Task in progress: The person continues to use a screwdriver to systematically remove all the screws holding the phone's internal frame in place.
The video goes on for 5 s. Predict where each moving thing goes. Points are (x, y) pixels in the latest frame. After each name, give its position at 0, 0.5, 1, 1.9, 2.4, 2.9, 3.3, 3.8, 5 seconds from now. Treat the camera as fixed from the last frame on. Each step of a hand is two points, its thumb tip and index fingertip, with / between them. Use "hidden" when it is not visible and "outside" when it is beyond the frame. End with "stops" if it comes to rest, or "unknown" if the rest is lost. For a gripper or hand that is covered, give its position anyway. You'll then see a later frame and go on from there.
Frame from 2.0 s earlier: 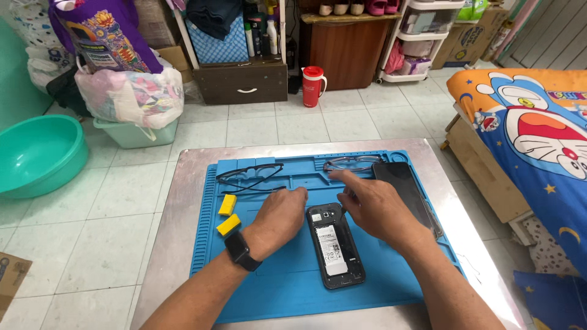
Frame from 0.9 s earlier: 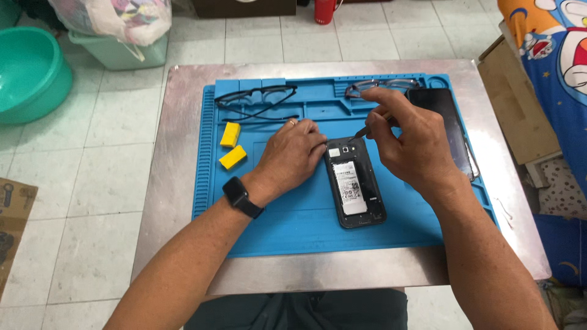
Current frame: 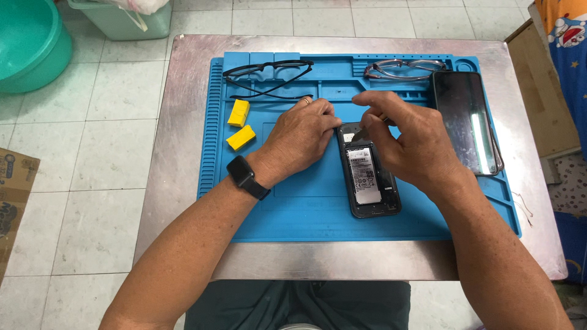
left hand: (330, 129)/(339, 128) (328, 129)/(335, 131) (329, 128)/(337, 129) (323, 140)/(320, 135) unknown
right hand: (372, 118)/(355, 99) (366, 120)/(347, 107) (366, 118)/(351, 110) (343, 103)/(344, 105) (346, 114)/(352, 112) (345, 123)/(325, 89) (348, 123)/(320, 91) (356, 117)/(327, 96) (356, 110)/(337, 95)

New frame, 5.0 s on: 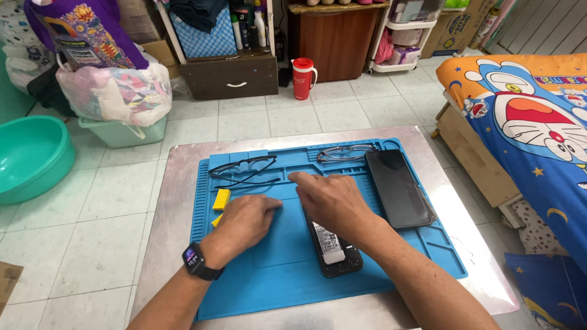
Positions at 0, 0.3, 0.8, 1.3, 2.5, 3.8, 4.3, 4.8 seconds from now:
left hand: (268, 209)/(279, 204) (272, 211)/(281, 205) (273, 210)/(280, 205) (274, 213)/(278, 210) (274, 210)/(279, 208) (309, 209)/(308, 212) stops
right hand: (308, 188)/(292, 180) (307, 190)/(286, 172) (308, 189)/(288, 176) (302, 196)/(282, 179) (306, 196)/(282, 185) (303, 200)/(284, 180) (308, 195)/(289, 181) (309, 191)/(291, 178)

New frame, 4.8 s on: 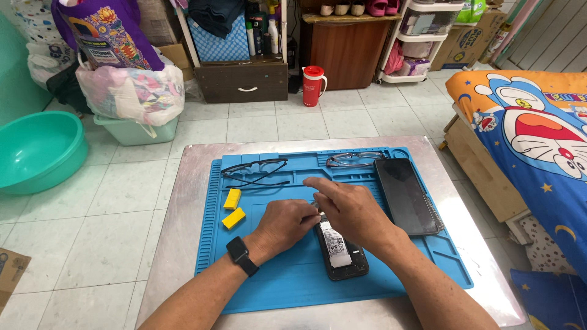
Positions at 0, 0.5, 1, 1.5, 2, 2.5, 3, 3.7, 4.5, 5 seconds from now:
left hand: (316, 214)/(318, 214) (315, 219)/(314, 216) (311, 221)/(307, 224) (313, 226)/(311, 219) (313, 220)/(312, 212) (312, 221)/(313, 211) (309, 223)/(315, 212) (308, 221)/(312, 209) (318, 221)/(312, 219) (317, 215)/(315, 216)

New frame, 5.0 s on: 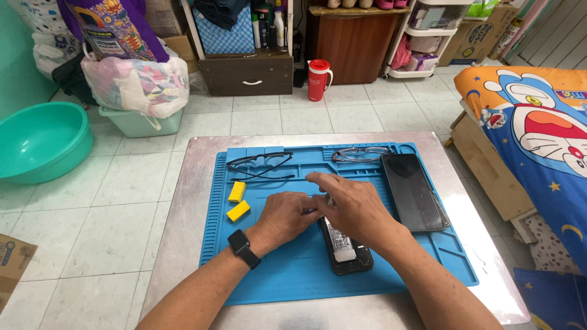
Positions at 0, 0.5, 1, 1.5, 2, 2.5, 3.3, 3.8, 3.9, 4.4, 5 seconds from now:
small dark precision screwdriver: (329, 200) (333, 204) (324, 207) (327, 202) (324, 202) (326, 202) (326, 201) (328, 194) (337, 185) (337, 176) (339, 176)
left hand: (322, 207)/(320, 208) (323, 207)/(321, 207) (322, 211)/(324, 206) (316, 215)/(319, 204) (315, 215)/(318, 203) (315, 216)/(319, 204) (316, 215)/(319, 203) (313, 204)/(316, 202) (309, 194)/(308, 197) (311, 170)/(304, 177) (312, 171)/(304, 176)
right hand: (323, 196)/(306, 178) (326, 196)/(304, 177) (324, 192)/(308, 179) (330, 186)/(314, 175) (327, 188)/(312, 180) (329, 189)/(313, 182) (329, 186)/(314, 179) (332, 179)/(320, 170) (341, 170)/(332, 160) (349, 167)/(336, 158) (348, 165)/(337, 157)

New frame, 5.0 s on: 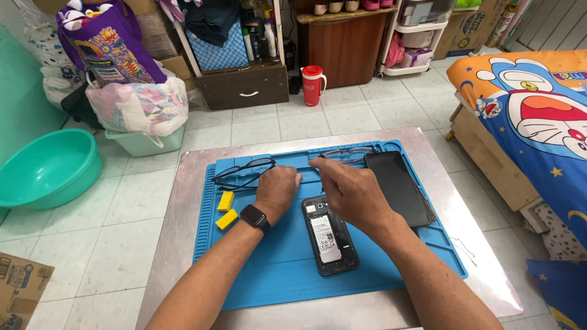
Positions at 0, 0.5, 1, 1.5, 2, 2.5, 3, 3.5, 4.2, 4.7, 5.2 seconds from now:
small dark precision screwdriver: (315, 181) (322, 185) (330, 190) (337, 194) (332, 201) (330, 201) (330, 196) hidden hidden hidden hidden
left hand: (299, 176)/(291, 182) (297, 176)/(290, 175) (299, 198)/(290, 198) (295, 202)/(296, 206) (300, 207)/(301, 203) (298, 207)/(301, 203) (296, 206)/(299, 203) stops
right hand: (323, 169)/(311, 162) (340, 297)/(326, 274) unknown

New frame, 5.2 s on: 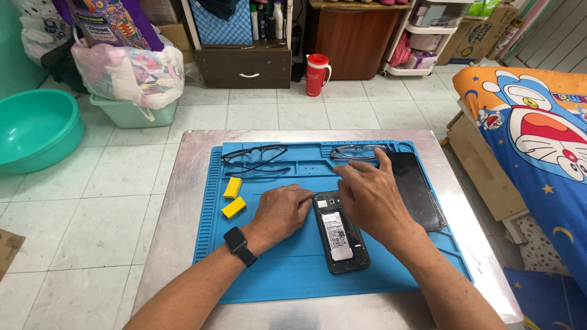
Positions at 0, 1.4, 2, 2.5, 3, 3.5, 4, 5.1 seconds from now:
small dark precision screwdriver: hidden hidden hidden hidden (353, 192) (356, 189) (359, 189) (361, 179)
left hand: (309, 197)/(313, 195) (302, 192)/(313, 182) (305, 197)/(317, 190) (308, 198)/(317, 194) (307, 196)/(317, 195) (308, 198)/(317, 195) (308, 198)/(318, 195) (318, 175)/(318, 179)
right hand: (342, 185)/(335, 173) (342, 186)/(324, 171) (343, 187)/(333, 175) (346, 183)/(328, 173) (348, 187)/(327, 172) (345, 186)/(332, 168) (352, 184)/(335, 166) (370, 168)/(356, 156)

